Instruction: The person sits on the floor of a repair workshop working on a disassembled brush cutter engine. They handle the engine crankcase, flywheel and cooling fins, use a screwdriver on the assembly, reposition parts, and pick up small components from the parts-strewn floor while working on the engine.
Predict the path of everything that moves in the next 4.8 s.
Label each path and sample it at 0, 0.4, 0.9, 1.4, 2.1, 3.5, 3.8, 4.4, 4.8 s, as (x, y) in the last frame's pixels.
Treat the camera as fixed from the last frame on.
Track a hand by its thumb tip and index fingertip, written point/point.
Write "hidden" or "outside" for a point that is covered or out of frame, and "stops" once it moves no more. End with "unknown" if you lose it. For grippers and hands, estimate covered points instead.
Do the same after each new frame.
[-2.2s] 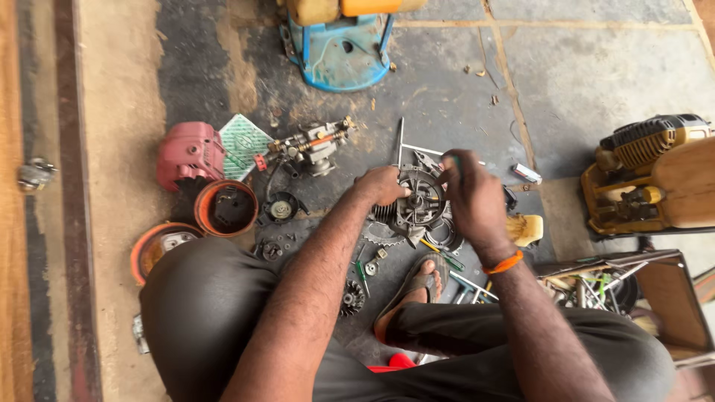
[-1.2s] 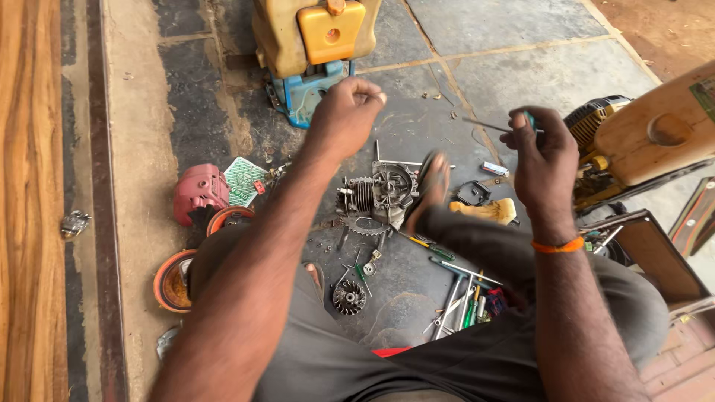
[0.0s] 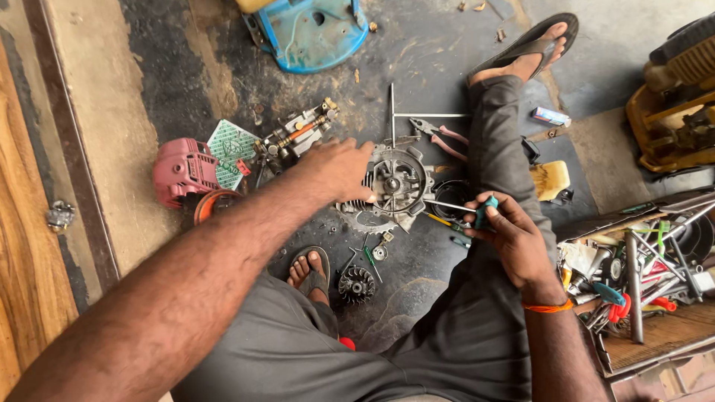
grey engine crankcase with finned cylinder: (385, 185) (402, 190) (411, 191) (410, 190) (410, 187) stops
teal T-handle screwdriver: (471, 210) (481, 207) (488, 205) (491, 198) (488, 196) (482, 202) stops
left hand: (376, 201)/(362, 147) (395, 222)/(383, 140) (404, 226)/(389, 143) (403, 227)/(389, 143) (395, 229)/(388, 143) (386, 227)/(388, 134) (386, 224)/(393, 135) stops
right hand: (492, 206)/(478, 198) (501, 204)/(489, 195) (510, 201)/(495, 194) (508, 192)/(503, 169) (503, 186)/(498, 173) (503, 224)/(500, 204) (502, 203)/(497, 192) (508, 200)/(499, 194) (499, 222)/(495, 201)

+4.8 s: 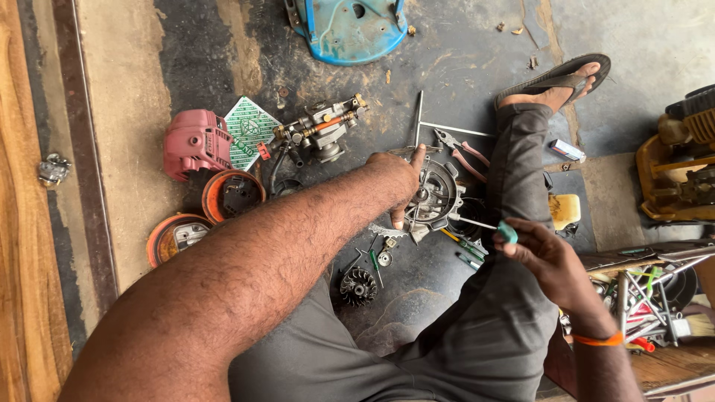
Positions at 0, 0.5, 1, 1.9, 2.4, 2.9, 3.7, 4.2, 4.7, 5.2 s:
teal T-handle screwdriver: (494, 228) (494, 220) (492, 228) (490, 225) (486, 226) (489, 227) (491, 206) (492, 207) (489, 208) (491, 201)
left hand: (399, 230)/(419, 144) (399, 230)/(417, 143) (400, 229)/(416, 141) (394, 231)/(380, 182) (414, 243)/(393, 170) (412, 245)/(392, 169) (385, 180)/(388, 173) (417, 165)/(404, 153) (412, 170)/(415, 162) (420, 175)/(416, 159)
right hand: (512, 248)/(507, 226) (509, 245)/(516, 213) (511, 212)/(497, 230) (516, 221)/(498, 235) (517, 215)/(487, 229) (503, 226)/(486, 223) (506, 202)/(489, 204) (506, 202)/(489, 205) (494, 216)/(503, 188) (512, 206)/(497, 199)

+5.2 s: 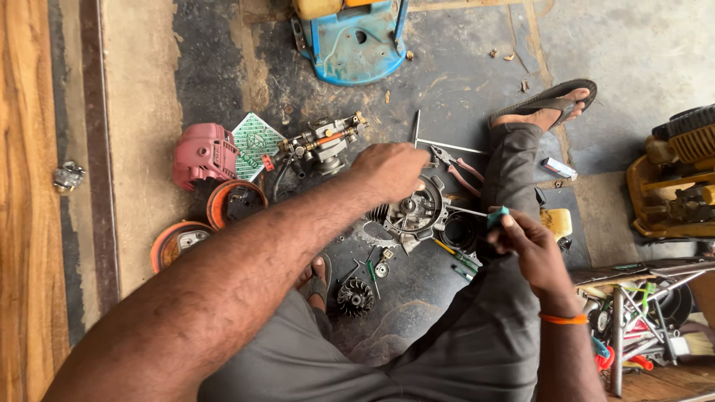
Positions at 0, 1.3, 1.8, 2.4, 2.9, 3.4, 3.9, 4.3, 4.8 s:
left hand: (416, 188)/(413, 172) (464, 201)/(480, 199) (464, 207)/(479, 209) (464, 204)/(478, 209) (464, 204)/(478, 212) (464, 205)/(480, 213) (376, 142)/(346, 152) (378, 171)/(369, 175) (380, 163)/(370, 165)
right hand: (505, 219)/(491, 212) (494, 228)/(507, 203) (505, 225)/(510, 210) (508, 235)/(512, 219) (524, 219)/(513, 216) (498, 242)/(511, 200) (491, 242)/(495, 202) (496, 208)/(497, 221) (478, 204)/(462, 217)

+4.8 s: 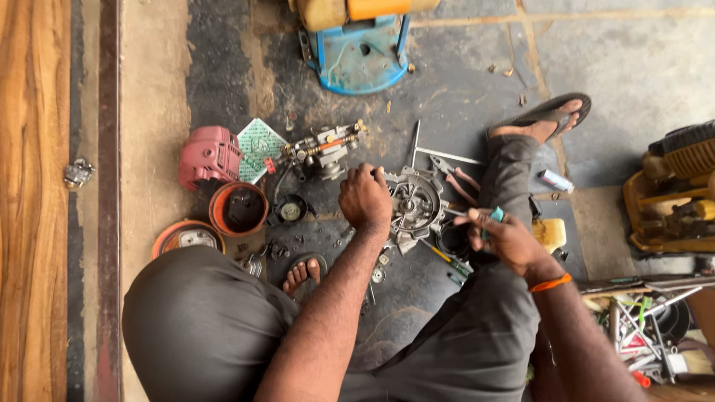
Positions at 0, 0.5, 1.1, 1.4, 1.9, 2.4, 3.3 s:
teal T-handle screwdriver: (478, 219) (468, 233) (462, 241) (454, 238) stops
left hand: (379, 170)/(370, 172) (389, 162)/(372, 158) (396, 162)/(381, 158) stops
right hand: (474, 212)/(458, 224) (463, 223)/(442, 237) (450, 237)/(438, 242) (448, 240)/(450, 223) (444, 242)/(444, 223) (444, 241)/(444, 221) (455, 248)/(448, 216)

